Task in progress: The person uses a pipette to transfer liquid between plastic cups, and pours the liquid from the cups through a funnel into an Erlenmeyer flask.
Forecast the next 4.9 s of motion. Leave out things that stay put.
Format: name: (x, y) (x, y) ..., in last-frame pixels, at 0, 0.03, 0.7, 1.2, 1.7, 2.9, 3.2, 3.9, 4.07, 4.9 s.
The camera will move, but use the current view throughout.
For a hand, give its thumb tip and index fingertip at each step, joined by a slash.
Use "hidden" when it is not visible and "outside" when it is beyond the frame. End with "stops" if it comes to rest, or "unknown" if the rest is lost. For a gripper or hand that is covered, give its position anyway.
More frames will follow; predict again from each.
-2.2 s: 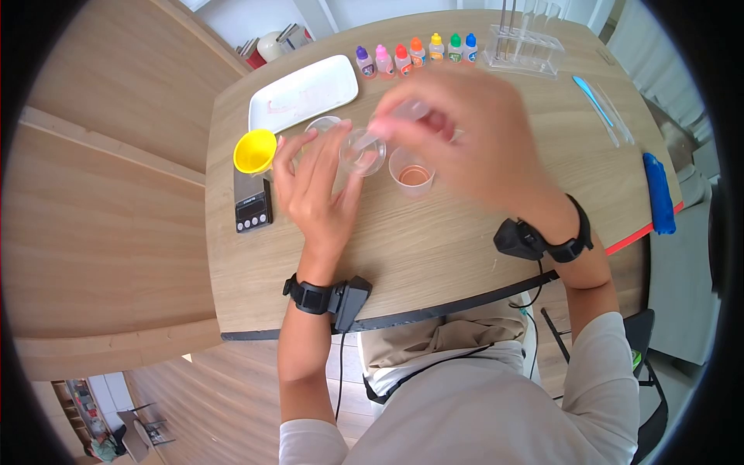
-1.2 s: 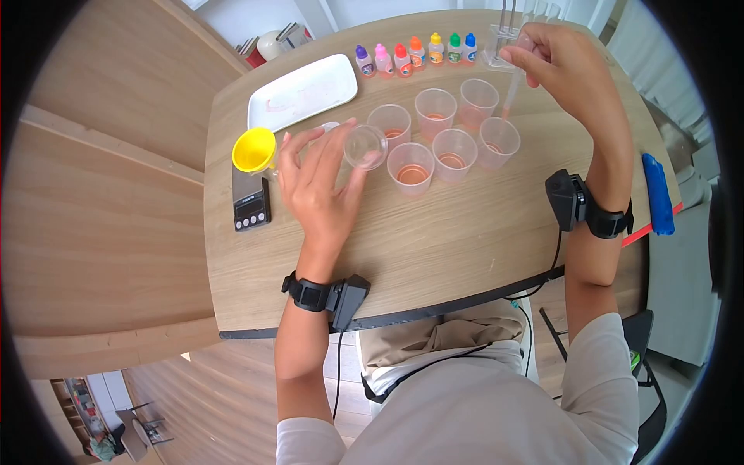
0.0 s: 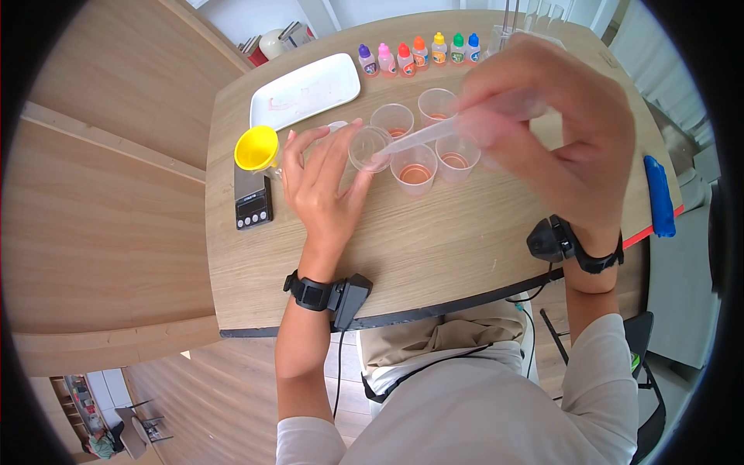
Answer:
clear plastic pipette: (448, 128) (442, 128) (388, 156) (384, 160) (377, 164) (369, 171) stops
clear plastic graduated cylinder: (359, 143) (359, 143) (360, 147) (362, 148) (357, 150) (353, 160) stops
left hand: (374, 159)/(361, 124) (374, 158)/(361, 124) (377, 168)/(369, 129) (372, 169)/(366, 140) (371, 169)/(369, 133) (376, 167)/(372, 133) (372, 169)/(368, 138) unknown
right hand: (469, 127)/(475, 107) (462, 132)/(467, 110) (385, 171)/(391, 155) (383, 170)/(388, 159) (376, 175)/(381, 158) (369, 182)/(374, 167) (367, 181)/(382, 164) stops

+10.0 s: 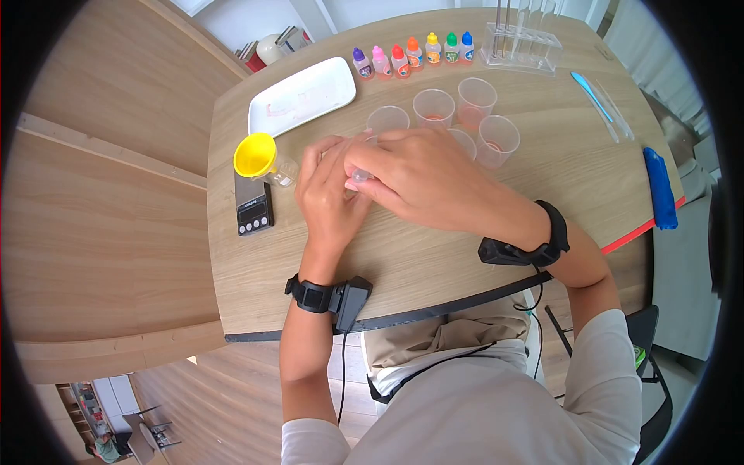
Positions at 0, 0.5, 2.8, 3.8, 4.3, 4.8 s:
clear plastic pipette: (360, 176) (360, 175) (358, 180) (369, 150) (366, 152) (364, 170)
clear plastic graduated cylinder: (344, 170) hidden hidden (341, 150) (344, 152) (337, 156)
right hand: (357, 182)/(367, 168) (357, 181)/(369, 170) (356, 186)/(371, 177) (367, 164)/(376, 144) (369, 167)/(367, 145) (367, 181)/(367, 156)

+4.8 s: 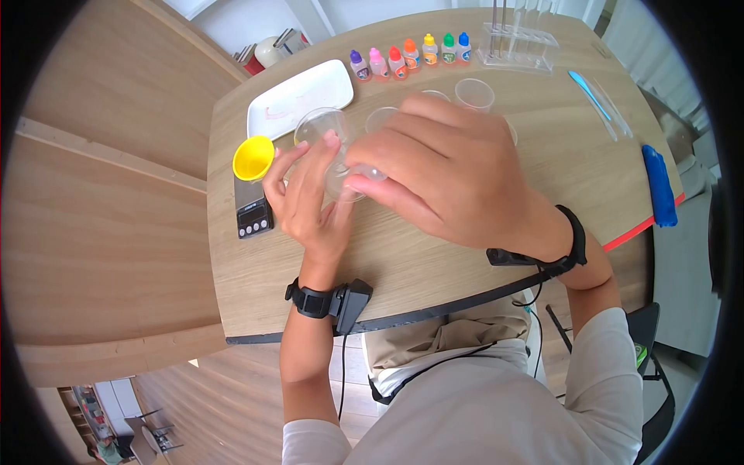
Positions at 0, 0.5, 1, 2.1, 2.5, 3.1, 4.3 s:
clear plastic pipette: (360, 173) (451, 61) (402, 88) (409, 90) (437, 122) (356, 158) (449, 67)
clear plastic graduated cylinder: (335, 159) (337, 150) (326, 151) (326, 153) (328, 144) (338, 150) (319, 151)
left hand: (358, 172)/(337, 143) (352, 158)/(328, 130) (341, 150)/(315, 130) (337, 149)/(313, 132) (347, 156)/(329, 128) (354, 163)/(342, 134) (333, 149)/(308, 131)
right hand: (364, 183)/(363, 159) (463, 32)/(468, 34) (397, 71)/(414, 75) (402, 74)/(419, 71) (450, 112)/(456, 93) (359, 171)/(367, 149) (448, 46)/(467, 49)

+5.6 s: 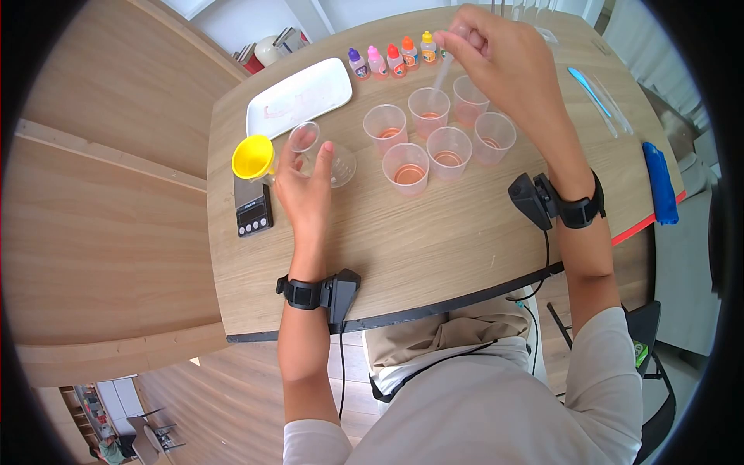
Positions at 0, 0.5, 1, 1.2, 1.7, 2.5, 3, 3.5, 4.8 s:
clear plastic pipette: (446, 63) (455, 58) (465, 59) (467, 62) (466, 61) outside (563, 123) (554, 131) (554, 131)
yellow plastic funnel: (252, 157) (252, 157) (252, 157) (252, 157) (252, 157) (252, 157) (252, 157) (252, 157) (287, 125)
right hand: (447, 39)/(460, 44) (465, 14)/(481, 28) (475, 16)/(487, 33) (482, 20)/(490, 38) (488, 24)/(492, 38) outside/(528, 4) (571, 134)/(573, 125) (567, 193)/(583, 147) (562, 225)/(572, 202)

